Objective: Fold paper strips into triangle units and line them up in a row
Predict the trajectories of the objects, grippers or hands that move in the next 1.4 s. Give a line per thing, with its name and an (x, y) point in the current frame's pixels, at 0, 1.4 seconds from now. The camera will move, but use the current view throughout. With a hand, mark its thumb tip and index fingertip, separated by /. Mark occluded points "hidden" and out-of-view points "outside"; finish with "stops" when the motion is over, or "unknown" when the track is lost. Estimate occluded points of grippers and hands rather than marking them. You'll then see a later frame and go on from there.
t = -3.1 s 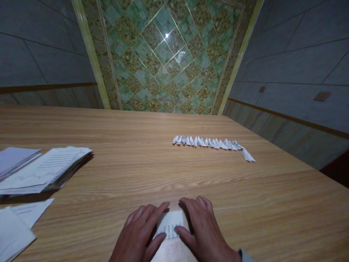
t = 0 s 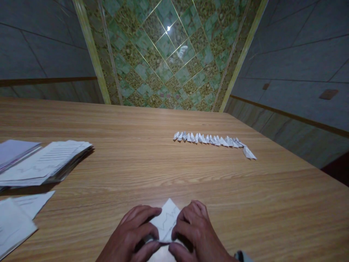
left hand: (158, 240)/(155, 243) (158, 247)/(165, 235)
right hand: (168, 246)/(173, 240) (168, 232)/(173, 229)

